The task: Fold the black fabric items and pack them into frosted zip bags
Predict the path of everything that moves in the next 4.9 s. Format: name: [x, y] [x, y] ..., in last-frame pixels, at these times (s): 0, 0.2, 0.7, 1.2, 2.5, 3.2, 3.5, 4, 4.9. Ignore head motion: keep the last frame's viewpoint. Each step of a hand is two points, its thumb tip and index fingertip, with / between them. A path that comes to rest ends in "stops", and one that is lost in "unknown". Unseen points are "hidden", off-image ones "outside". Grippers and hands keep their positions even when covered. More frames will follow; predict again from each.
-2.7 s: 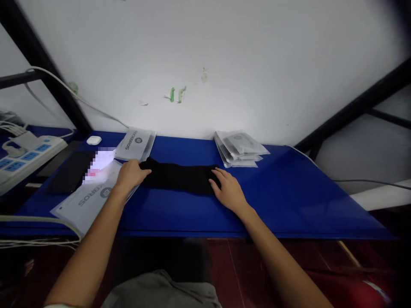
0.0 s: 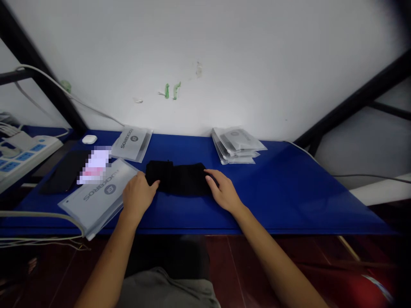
black fabric item: [180, 179] [182, 178] [186, 175] [205, 178] [192, 179] [202, 183] stops
left hand: [157, 180]/[147, 179] [154, 177]/[151, 177] [167, 169]/[168, 164] [200, 183]/[199, 167] [162, 185]/[168, 172] [165, 186]/[169, 175] [166, 186]/[169, 175] [200, 209]/[206, 200] [174, 195]/[180, 188]
right hand: [207, 177]/[202, 171] [207, 176]/[203, 171] [202, 181]/[200, 173] [219, 171]/[213, 166] [187, 184]/[178, 176] [187, 190]/[187, 171] [187, 179]/[189, 164] [206, 189]/[197, 184] [193, 175]/[195, 159]

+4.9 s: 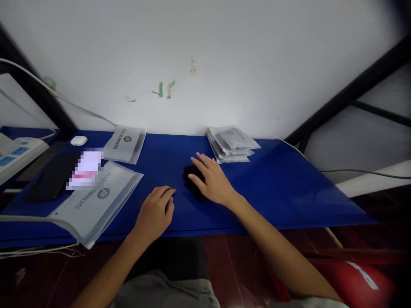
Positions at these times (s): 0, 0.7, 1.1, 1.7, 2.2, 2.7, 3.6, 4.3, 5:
black fabric item: [198, 181] [200, 182] [197, 183] [199, 182] [202, 184] [215, 187] [220, 188] stops
frosted zip bag: [96, 200] [96, 200] [96, 200] [97, 200] [104, 200] [157, 175] [173, 170] stops
left hand: [170, 197]/[176, 189] [167, 198]/[171, 189] [167, 199]/[171, 190] [134, 192]/[133, 181] [130, 197]/[133, 200] [167, 175]/[174, 174] [153, 177]/[158, 177] [159, 183]/[163, 181] [156, 183]/[163, 178]
right hand: [190, 176]/[191, 159] [186, 186]/[188, 166] [185, 181]/[187, 161] [183, 183]/[185, 164] [187, 184]/[189, 166] [197, 184]/[201, 167] [196, 179]/[192, 182] [178, 186]/[173, 173] [176, 188]/[178, 170]

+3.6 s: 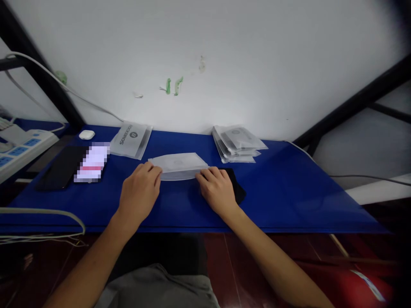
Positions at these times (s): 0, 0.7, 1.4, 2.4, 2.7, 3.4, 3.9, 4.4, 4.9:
black fabric item: [230, 184] [230, 184] [230, 184] [230, 184] [230, 184] [230, 184] [230, 184] [221, 185] [219, 185]
right hand: [201, 177]/[196, 179] [182, 182]/[177, 170] [180, 185]/[182, 167] [176, 183]/[176, 174] [176, 184]/[179, 176] [178, 194]/[163, 185] [178, 197]/[164, 186] [212, 191]/[217, 169] [212, 197]/[214, 177]

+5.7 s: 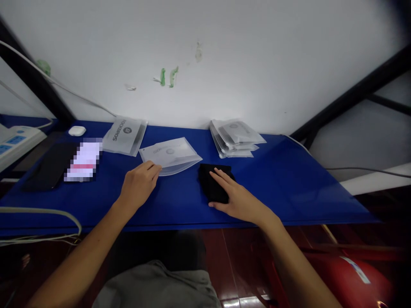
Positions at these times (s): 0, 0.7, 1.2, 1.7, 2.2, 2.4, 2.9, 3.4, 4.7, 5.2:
black fabric item: [215, 182] [213, 178] [209, 184] [189, 190] [187, 190] [186, 185] [186, 181] [181, 182] [172, 176] [172, 172]
left hand: [159, 168]/[161, 169] [159, 167]/[161, 169] [158, 164]/[160, 167] [162, 169]/[165, 171] [162, 169]/[166, 172] [162, 171]/[165, 175] [162, 171]/[163, 175] [165, 173]/[167, 177] [155, 175]/[166, 172] [152, 177]/[163, 175]
right hand: [211, 203]/[209, 171] [224, 189]/[207, 171] [226, 192]/[204, 173] [194, 194]/[179, 190] [191, 195]/[176, 191] [194, 189]/[179, 181] [194, 186]/[182, 176] [186, 184]/[173, 178] [173, 169]/[160, 161] [175, 161]/[164, 152]

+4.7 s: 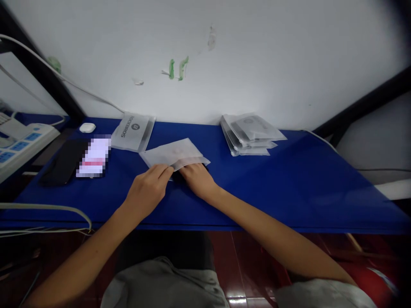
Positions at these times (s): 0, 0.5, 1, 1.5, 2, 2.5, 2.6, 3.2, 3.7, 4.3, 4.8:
frosted zip bag: [175, 157] [180, 156] [177, 157] [178, 158] [179, 161] [178, 159] [178, 159] [175, 165] [175, 169] [177, 168] [194, 172]
left hand: [164, 174]/[175, 171] [161, 176]/[171, 174] [162, 178]/[172, 177] [160, 175]/[166, 174] [163, 182]/[169, 174] [154, 182]/[163, 178] [155, 180]/[162, 178] [151, 174]/[164, 173] [152, 172]/[153, 171] [153, 174]/[156, 175] [161, 179]/[167, 179]
right hand: [182, 167]/[168, 159] [184, 159]/[172, 150] [180, 167]/[171, 155] [184, 177]/[171, 167] [188, 184]/[183, 175] [192, 183]/[190, 177] [190, 183]/[189, 177] [192, 175]/[188, 176] [197, 172]/[196, 176] [195, 176]/[192, 177] [170, 181]/[168, 179]

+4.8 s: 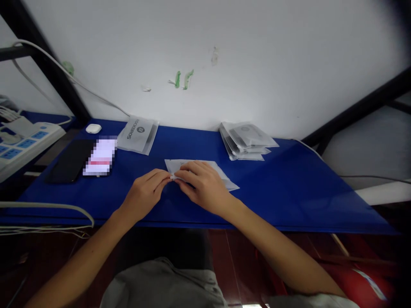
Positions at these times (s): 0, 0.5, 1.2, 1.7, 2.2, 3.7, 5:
frosted zip bag: [199, 173] [198, 173] [193, 167] [191, 167] [188, 166] [181, 173] [185, 175]
left hand: [169, 178]/[174, 178] [165, 176]/[171, 180] [163, 176]/[169, 177] [165, 177]/[172, 177] [158, 175]/[165, 176] [180, 185]/[177, 163] [182, 193]/[181, 165]
right hand: [178, 180]/[175, 179] [178, 180]/[175, 181] [179, 179]/[176, 177] [180, 180]/[175, 178] [192, 179]/[188, 179] [185, 185]/[185, 164] [188, 172]/[188, 160]

